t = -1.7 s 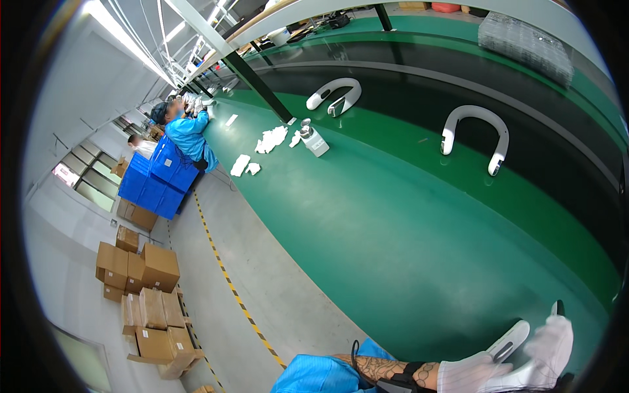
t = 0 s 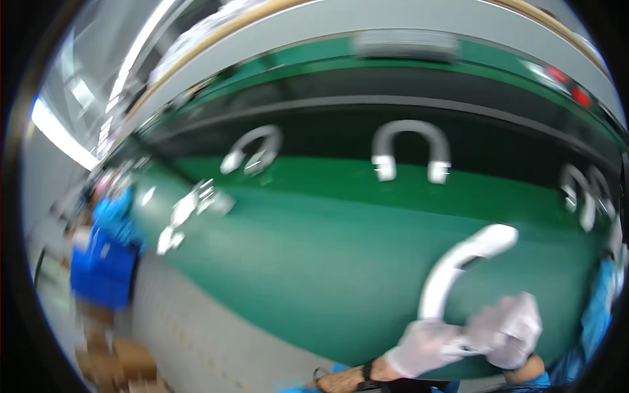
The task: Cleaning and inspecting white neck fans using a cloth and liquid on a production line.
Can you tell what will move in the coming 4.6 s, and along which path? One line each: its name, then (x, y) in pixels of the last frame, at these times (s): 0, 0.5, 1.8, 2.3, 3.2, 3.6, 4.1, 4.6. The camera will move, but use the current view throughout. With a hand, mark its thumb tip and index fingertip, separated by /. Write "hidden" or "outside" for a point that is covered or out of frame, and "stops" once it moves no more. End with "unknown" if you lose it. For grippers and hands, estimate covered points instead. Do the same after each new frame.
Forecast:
white neck fan: (432, 295) (420, 267) (350, 251) (324, 255) (294, 226) (294, 223) (281, 222) (262, 211)
small white cloth: hidden (446, 330) (371, 256) (356, 268) (284, 282) (273, 279) (260, 286) (249, 268)
left hand: (466, 349)/(463, 335) (428, 326)/(431, 315) (335, 307)/(316, 269) (314, 315)/(302, 301) (248, 293)/(246, 288) (257, 301)/(251, 294) (251, 303)/(249, 292) (228, 275)/(230, 266)
right hand: (517, 320)/(503, 333) (441, 329)/(424, 330) (374, 263)/(375, 255) (355, 266)/(355, 261) (291, 290)/(291, 281) (279, 287)/(280, 278) (265, 291)/(265, 282) (252, 275)/(254, 269)

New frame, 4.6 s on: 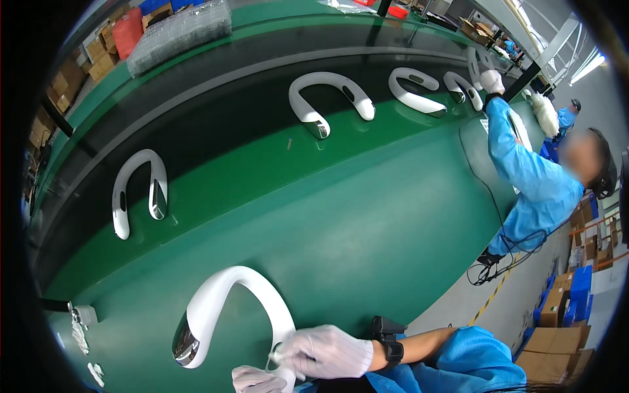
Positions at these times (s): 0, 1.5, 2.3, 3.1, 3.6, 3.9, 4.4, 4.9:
white neck fan: (246, 276) (191, 300) (91, 209) (105, 199) stops
small white cloth: (276, 356) (258, 288) (263, 226) hidden hidden hidden hidden hidden
left hand: (270, 387)/(263, 378) (267, 367)/(240, 345) (99, 242)/(96, 235) (131, 269)/(131, 266) (191, 272)/(190, 269) (194, 291)/(192, 281) (165, 297)/(172, 288) (159, 304)/(168, 296)
right hand: (288, 359)/(283, 351) (261, 276)/(250, 267) (259, 208)/(264, 221) (260, 176)/(250, 171) (201, 256)/(196, 255) (188, 296)/(185, 291) (177, 297)/(174, 295) (168, 303)/(165, 304)

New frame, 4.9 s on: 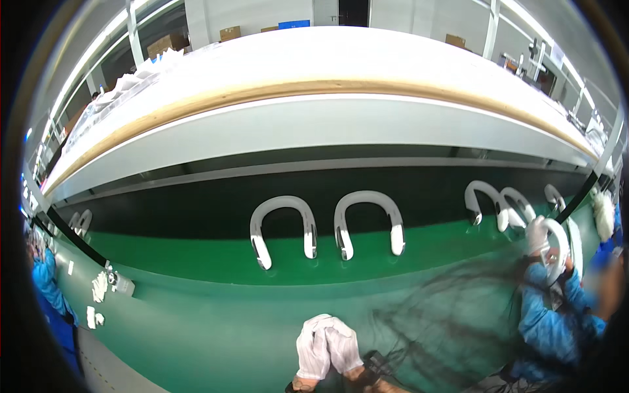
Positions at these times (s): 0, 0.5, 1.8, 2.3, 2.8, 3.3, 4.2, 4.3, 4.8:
left hand: (321, 328)/(329, 323) (293, 333)/(301, 326) (249, 327)/(257, 324) (252, 327)/(260, 320) (243, 325)/(251, 319) (220, 316)/(226, 309) (219, 311)/(226, 304) (218, 312)/(225, 304) (212, 320)/(218, 311)
right hand: (324, 329)/(316, 328) (297, 335)/(293, 330) (253, 331)/(249, 326) (256, 330)/(250, 325) (244, 326)/(241, 322) (217, 319)/(213, 317) (191, 322)/(190, 316) (189, 322)/(188, 315) (178, 338)/(175, 331)

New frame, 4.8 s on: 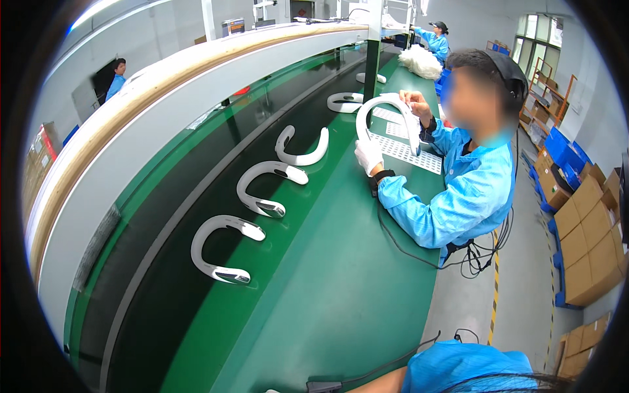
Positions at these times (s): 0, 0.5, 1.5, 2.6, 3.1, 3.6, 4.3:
white dispenser bottle with metal cap: outside outside outside outside outside hidden (301, 366)
left hand: (250, 372)/(244, 363) (256, 374)/(250, 364) outside outside unknown

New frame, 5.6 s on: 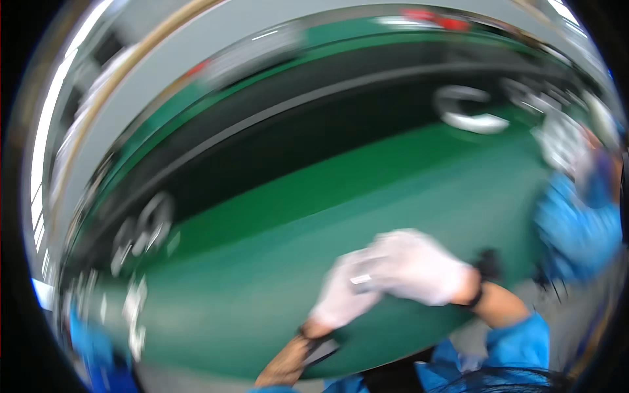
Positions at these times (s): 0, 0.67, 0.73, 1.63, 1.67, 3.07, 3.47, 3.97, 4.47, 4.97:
small white cloth: (366, 263) (380, 257) (382, 255) (390, 253) (396, 259) (360, 334) (356, 358) (343, 370) (335, 359) (330, 358)
white dispenser bottle with metal cap: (362, 279) (363, 284) (366, 282) (248, 291) (240, 289) (175, 330) stops
white neck fan: hidden outside outside outside outside (260, 374) (260, 384) outside (257, 392) (250, 386)
left hand: (384, 283)/(381, 262) (386, 271)/(372, 260) (387, 272)/(373, 261) (284, 270)/(254, 257) (274, 271)/(245, 259) (356, 368)/(333, 351) (357, 371)/(334, 358) (357, 373)/(335, 360) (351, 378)/(329, 365) (346, 375)/(324, 359)
right hand: (380, 287)/(371, 284) (397, 254)/(386, 252) (397, 253)/(385, 252) (402, 258)/(397, 249) (405, 260)/(400, 250) (366, 344)/(357, 327) (356, 366)/(351, 351) (352, 368)/(348, 368) (340, 361)/(338, 356) (334, 365)/(329, 361)

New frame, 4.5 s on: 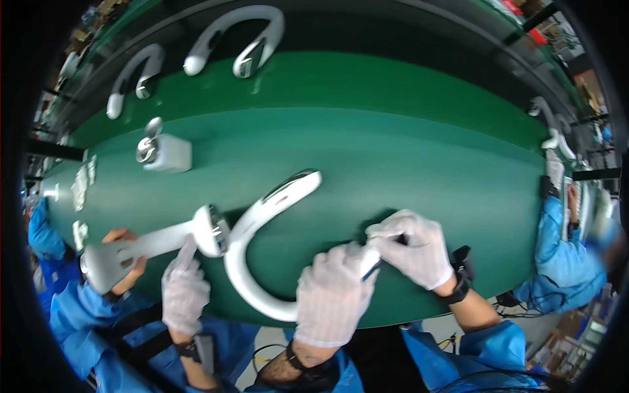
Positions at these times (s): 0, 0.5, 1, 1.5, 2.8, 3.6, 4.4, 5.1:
small white cloth: (372, 241) (372, 235) (370, 246) (363, 259) (372, 248) (377, 243) (403, 243) (399, 249)
white neck fan: (237, 272) (231, 262) (231, 264) (232, 258) (231, 262) (228, 260) (233, 257) (226, 259)
left hand: (371, 275)/(357, 249) (368, 270)/(354, 240) (367, 272)/(355, 240) (367, 276)/(358, 242) (365, 276)/(357, 241) (371, 281)/(361, 243) (375, 283)/(377, 265) (370, 285)/(377, 256)
right hand: (375, 246)/(381, 236) (371, 247)/(373, 238) (376, 247)/(379, 243) (371, 257)/(375, 249) (375, 244)/(383, 239) (383, 248)/(386, 242) (402, 249)/(397, 228) (395, 261)/(396, 237)

